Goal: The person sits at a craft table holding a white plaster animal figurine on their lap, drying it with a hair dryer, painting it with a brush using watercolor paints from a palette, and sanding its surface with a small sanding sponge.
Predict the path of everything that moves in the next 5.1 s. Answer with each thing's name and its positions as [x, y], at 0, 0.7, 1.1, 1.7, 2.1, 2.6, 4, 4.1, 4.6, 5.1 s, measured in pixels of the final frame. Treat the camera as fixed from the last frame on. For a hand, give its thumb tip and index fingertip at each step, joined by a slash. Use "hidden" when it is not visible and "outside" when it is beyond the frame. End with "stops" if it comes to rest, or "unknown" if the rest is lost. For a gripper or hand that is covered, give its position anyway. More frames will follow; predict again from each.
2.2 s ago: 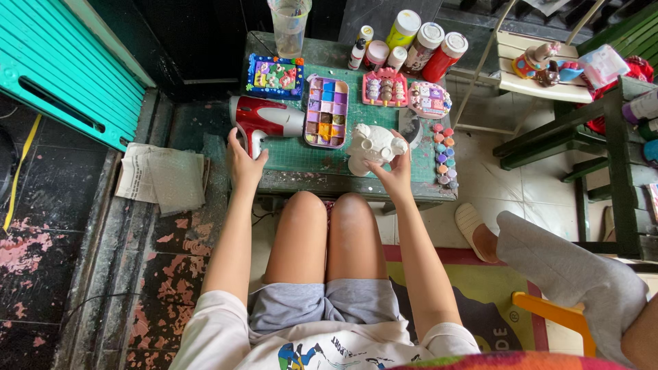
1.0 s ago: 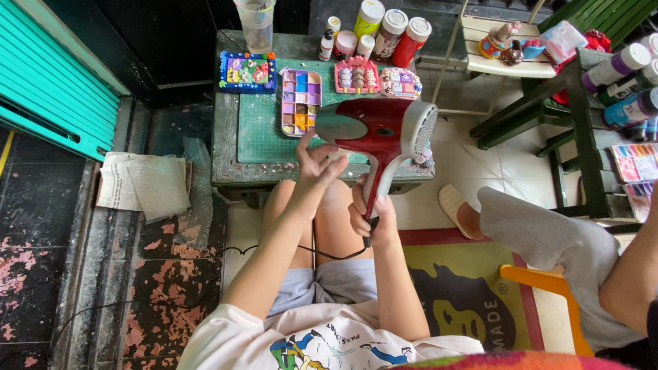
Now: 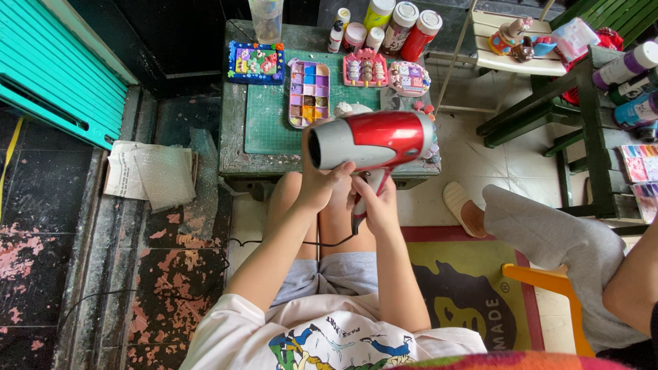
red and silver hair dryer: [376, 141] [420, 117] [422, 94] [441, 134] [441, 136] [376, 143] [412, 146] [409, 143] [433, 141] [437, 140]
white plaster animal figurine: [352, 109] [352, 131] [358, 134] [357, 127] [347, 120] [317, 122] [335, 138] [338, 138] [349, 139] [347, 132]
left hand: [353, 165]/[326, 120] [356, 149]/[336, 115] [356, 156]/[334, 122] [361, 151]/[352, 107] [356, 129]/[326, 96] [322, 128]/[295, 112] [321, 154]/[340, 116] [321, 150]/[351, 118] [355, 158]/[361, 129] [367, 150]/[360, 125]
right hand: [355, 178]/[357, 174] [418, 155]/[434, 145] [422, 138]/[442, 128] [435, 170]/[449, 158] [426, 172]/[438, 162] [378, 176]/[388, 172] [412, 179]/[419, 170] [409, 179]/[417, 167] [422, 178]/[429, 168] [423, 175]/[429, 168]

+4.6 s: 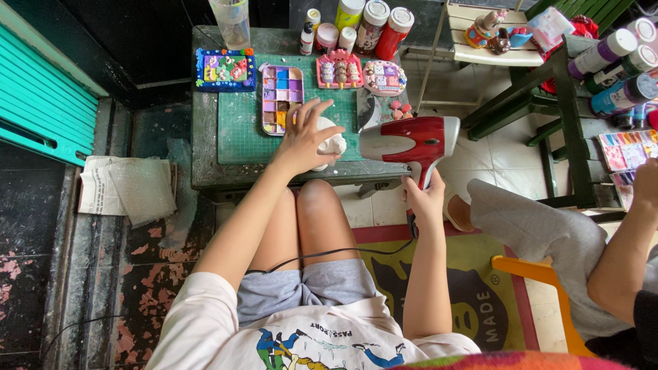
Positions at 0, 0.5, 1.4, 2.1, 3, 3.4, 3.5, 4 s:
red and silver hair dryer: [413, 140] [417, 138] [394, 112] [373, 141] [386, 118] [403, 143] [402, 148] [413, 149]
white plaster animal figurine: [329, 142] [326, 136] [298, 136] [284, 139] [301, 141] [289, 140] [284, 141] [299, 141]
left hand: [337, 160]/[340, 132] [348, 152]/[339, 128] [306, 140]/[278, 122] [259, 131]/[254, 122] [282, 133]/[279, 123] [265, 129]/[259, 124] [266, 127]/[248, 133] [290, 128]/[271, 120]
right hand: [405, 177]/[411, 167] [405, 175]/[411, 167] [389, 153]/[395, 145] [378, 176]/[382, 165] [386, 157]/[396, 149] [400, 177]/[410, 173] [400, 184]/[406, 177] [402, 183]/[408, 178]

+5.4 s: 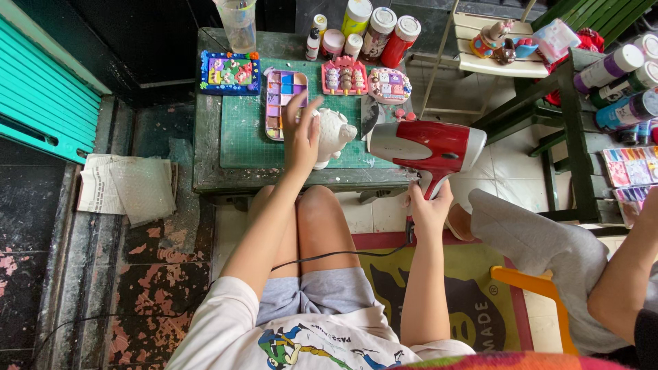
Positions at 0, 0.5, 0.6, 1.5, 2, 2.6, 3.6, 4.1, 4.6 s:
red and silver hair dryer: [430, 146] [427, 148] [422, 146] [381, 147] [386, 118] [403, 143] [385, 181] [364, 153] [427, 180]
white plaster animal figurine: [330, 136] [334, 137] [330, 145] [291, 145] [310, 148] [292, 139] [315, 145] [311, 147] [320, 147]
left hand: [317, 119]/[317, 103] [353, 143]/[334, 119] [347, 152]/[334, 125] [277, 140]/[262, 127] [302, 141]/[294, 125] [297, 133]/[271, 126] [317, 146]/[301, 126] [287, 135]/[304, 131] [309, 139]/[303, 124]
right hand: [413, 181]/[421, 174] [414, 185]/[423, 179] [411, 183]/[419, 176] [383, 181]/[391, 170] [386, 157]/[397, 147] [400, 180]/[408, 169] [395, 207]/[408, 189] [375, 178]/[391, 158] [423, 211]/[433, 201]

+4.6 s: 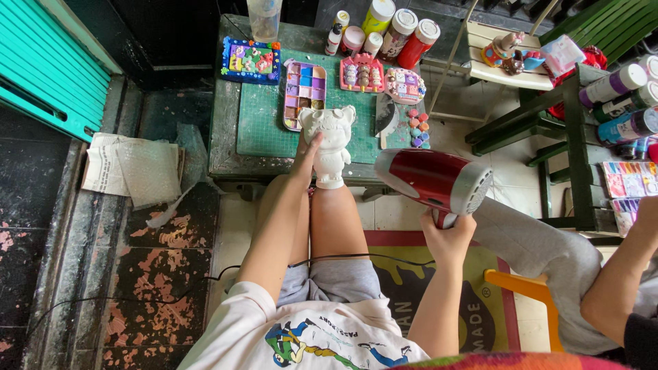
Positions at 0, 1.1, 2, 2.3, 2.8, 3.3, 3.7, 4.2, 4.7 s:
red and silver hair dryer: [435, 181] [415, 187] [447, 172] [431, 166] [437, 169] [427, 164] [418, 147] [407, 174] [406, 149]
white plaster animal figurine: [329, 142] [324, 142] [328, 144] [330, 146] [326, 145] [327, 149] [319, 141] [314, 136] [319, 139]
left hand: [320, 134]/[314, 118] [310, 132]/[312, 120] [340, 162]/[317, 125] [339, 166]/[320, 123] [340, 165]/[317, 123] [330, 162]/[331, 137] [317, 149]/[336, 136] [314, 145]/[328, 134] [325, 153]/[322, 138]
right hand: [429, 210]/[439, 201] [413, 216]/[425, 205] [429, 200]/[441, 194] [416, 192]/[427, 188] [423, 194]/[434, 187] [416, 191]/[426, 183] [410, 177]/[422, 169] [411, 203]/[420, 194] [408, 183]/[422, 170]

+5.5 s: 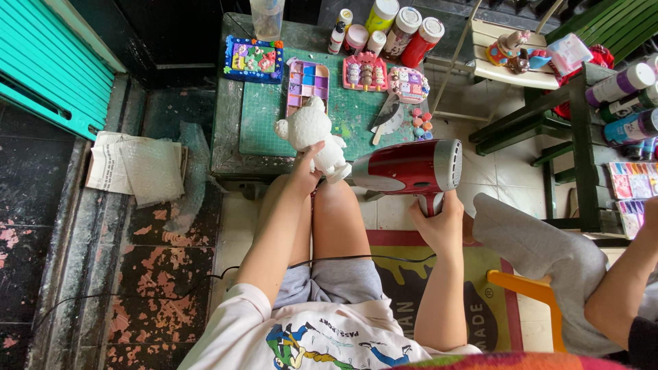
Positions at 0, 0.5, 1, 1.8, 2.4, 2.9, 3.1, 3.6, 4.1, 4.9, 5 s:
red and silver hair dryer: [409, 170] [422, 160] [434, 112] [248, 99] [238, 97] stops
white plaster animal figurine: [315, 137] [323, 140] [295, 127] [189, 145] [260, 138] [361, 158] [339, 163] [328, 167] [324, 167] [321, 153] [321, 154]
flat paintbrush with pale handle: [379, 132] [379, 132] [379, 132] [379, 132] [379, 132] [379, 132] [379, 132] [377, 137] [388, 132] [357, 188] [344, 194]
left hand: [319, 146]/[321, 135] [327, 151]/[323, 137] [299, 138]/[300, 128] [200, 158]/[187, 136] [267, 149]/[257, 129] [356, 168]/[343, 141] [334, 161]/[345, 160] [305, 159]/[339, 153] [308, 165]/[331, 156] [304, 146]/[321, 142] [304, 145]/[319, 142]
right hand: [415, 202]/[427, 185] [420, 198]/[446, 172] [420, 168]/[424, 152] [247, 117]/[268, 109] [281, 136]/[280, 121] [345, 192]/[361, 163] [332, 206]/[361, 169] [370, 141]/[382, 141] [386, 128]/[388, 133] [364, 201]/[367, 197] [347, 210]/[345, 201]

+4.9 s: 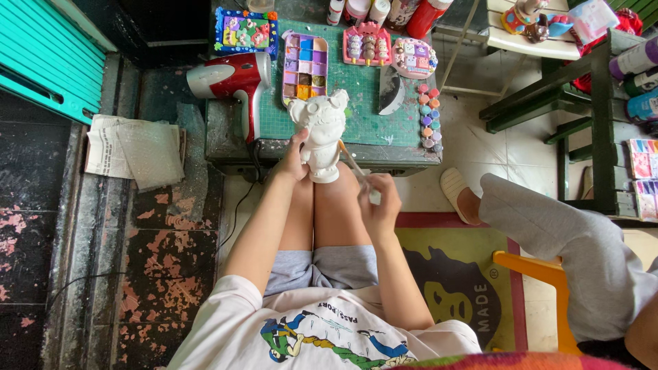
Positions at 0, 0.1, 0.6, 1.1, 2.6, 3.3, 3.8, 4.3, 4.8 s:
flat paintbrush with pale handle: [358, 171] [344, 177] [342, 178] [318, 194] [349, 188] [365, 168] [366, 165] stops
left hand: [304, 126]/[322, 121] [304, 126]/[321, 122] [299, 124]/[317, 116] [299, 125]/[319, 120] [303, 136]/[320, 124] [291, 122]/[307, 112] [287, 121]/[297, 107] [320, 141]/[303, 107] [333, 151]/[294, 112]
right hand: [366, 184]/[369, 180] [348, 193]/[346, 183] [351, 191]/[345, 181] [340, 204]/[333, 194] [374, 189]/[369, 186] [387, 174]/[380, 167] [390, 171]/[382, 165] [397, 164]/[386, 162] [390, 165]/[380, 162]

